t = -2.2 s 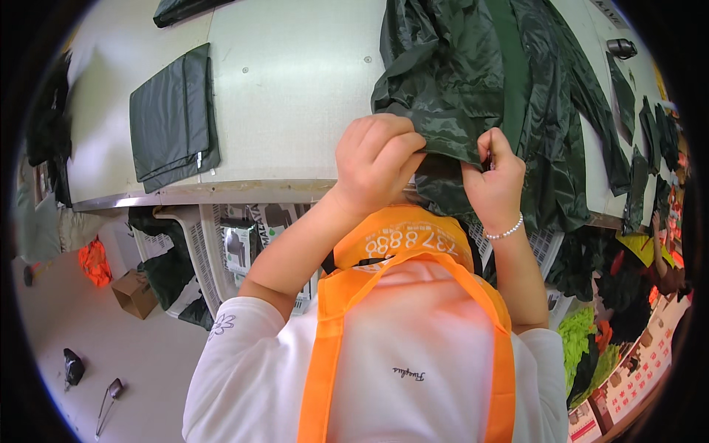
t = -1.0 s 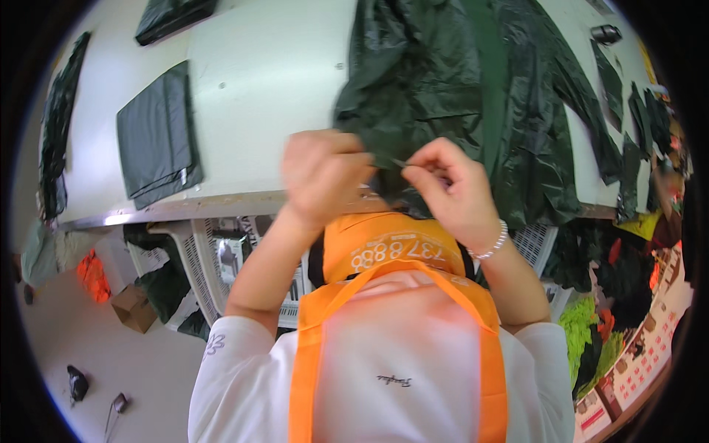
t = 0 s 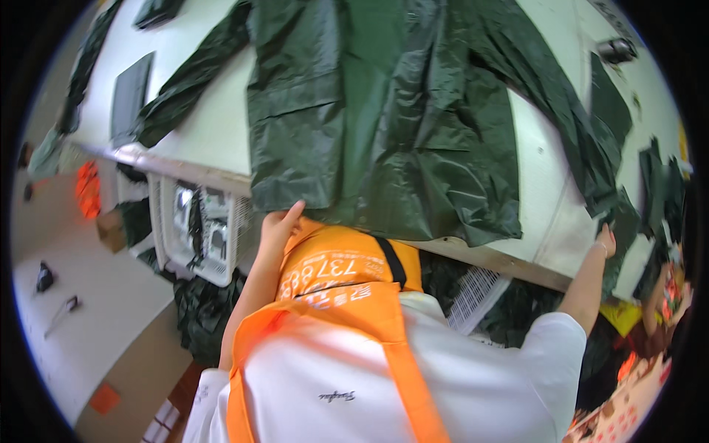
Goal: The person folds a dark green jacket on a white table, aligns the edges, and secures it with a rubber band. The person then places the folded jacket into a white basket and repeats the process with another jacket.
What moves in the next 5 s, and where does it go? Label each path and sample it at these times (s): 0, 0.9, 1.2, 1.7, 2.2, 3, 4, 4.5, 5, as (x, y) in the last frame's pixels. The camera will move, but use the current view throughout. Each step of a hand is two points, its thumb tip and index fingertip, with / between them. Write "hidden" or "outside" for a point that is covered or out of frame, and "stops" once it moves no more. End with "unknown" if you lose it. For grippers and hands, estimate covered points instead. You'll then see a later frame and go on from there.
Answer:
dark green jacket: (382, 89) (366, 78) (270, 95) (264, 102) (320, 94) (318, 106) (323, 115) stops
small pink thread snips: (608, 225) (575, 249) hidden hidden hidden hidden hidden hidden hidden
left hand: (300, 202)/(300, 220) (240, 136)/(250, 129) (101, 126)/(105, 116) (123, 126)/(135, 114) (287, 206)/(292, 204) (298, 195)/(304, 201) (324, 206)/(322, 215) (317, 201)/(328, 206) (307, 197)/(309, 203)
right hand: (603, 225)/(607, 233) (388, 196)/(397, 172) (626, 223)/(619, 204) (591, 228)/(583, 221) (353, 211)/(351, 180) (335, 197)/(340, 198) (322, 225)/(322, 235) (317, 224)/(318, 235) (326, 235)/(325, 241)

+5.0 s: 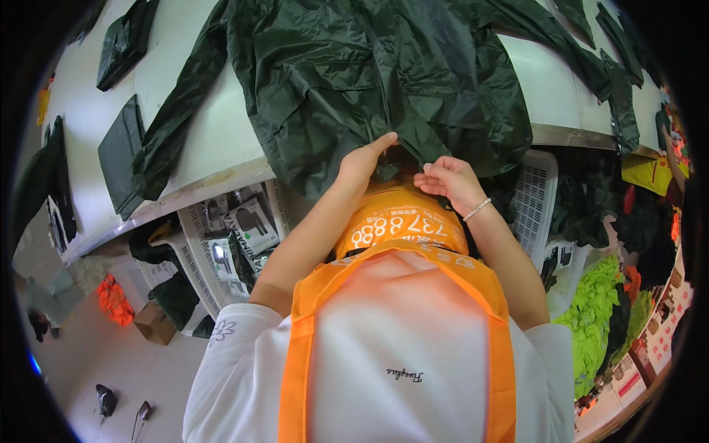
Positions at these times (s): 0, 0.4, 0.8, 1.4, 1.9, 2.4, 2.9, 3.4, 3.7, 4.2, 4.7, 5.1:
dark green jacket: (377, 55) (377, 63) (379, 63) (380, 68) (374, 55) (366, 59) (358, 53) (371, 38) (371, 36) (375, 24) (381, 24) (381, 24)
small pink thread snips: hidden hidden hidden hidden hidden hidden hidden hidden hidden hidden (611, 137) (602, 69)
left hand: (393, 134)/(395, 142) (373, 145)/(379, 146) (385, 149)/(385, 149) (393, 155)/(397, 160) (381, 180)/(382, 183) (388, 212)/(376, 196) (369, 212)/(361, 222) outside outside outside outside outside
right hand: (427, 164)/(428, 172) (421, 157)/(422, 164) (406, 153)/(408, 164) (405, 155)/(407, 166) (401, 175)/(398, 170) outside outside outside outside outside (593, 120)/(598, 121) (597, 59)/(595, 58)

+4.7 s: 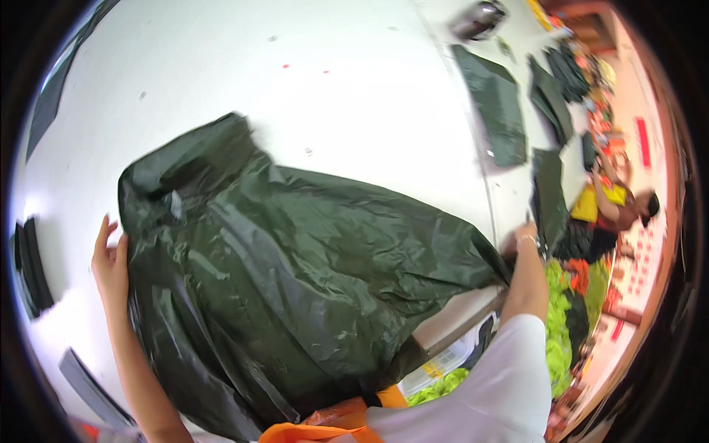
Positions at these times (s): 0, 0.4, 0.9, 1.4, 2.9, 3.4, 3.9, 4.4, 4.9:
dark green jacket: (266, 293) (266, 293) (254, 298) (242, 294) (255, 310) (252, 341) (259, 329) (249, 328) (244, 331)
small pink thread snips: (530, 219) (525, 167) (102, 263) (139, 205) (491, 195) (491, 195) (491, 195) hidden hidden
left hand: (112, 249)/(97, 227) (126, 224)/(126, 218) (150, 215)/(132, 199) (128, 210)/(130, 208) (253, 338)/(242, 346) (245, 366)/(253, 370) (262, 411)/(235, 402) (191, 326)/(165, 320) (244, 337)/(232, 345)
right hand: (509, 216)/(514, 212) (524, 173)/(520, 167) (122, 264)/(122, 243) (147, 209)/(149, 194) (269, 354)/(273, 346) (259, 370)/(267, 365) (361, 369)/(373, 345) (308, 272)/(311, 245) (251, 361)/(252, 345)

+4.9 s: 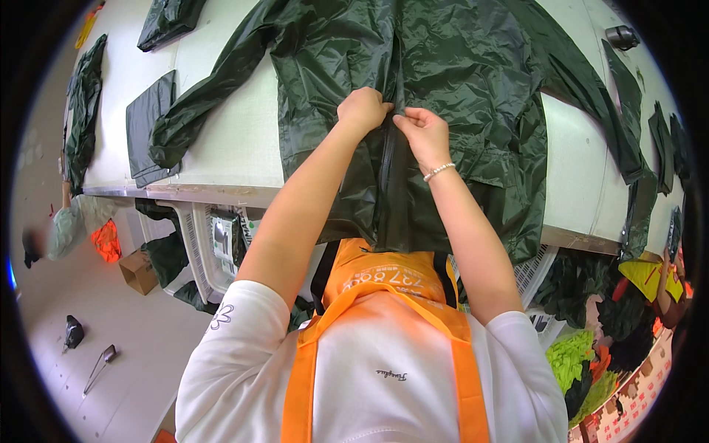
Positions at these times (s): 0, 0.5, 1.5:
left hand: (395, 107)/(373, 113) (385, 98)/(379, 113) (336, 185)/(324, 189)
right hand: (395, 116)/(400, 112) (386, 119)/(391, 120) (376, 142)/(403, 109)

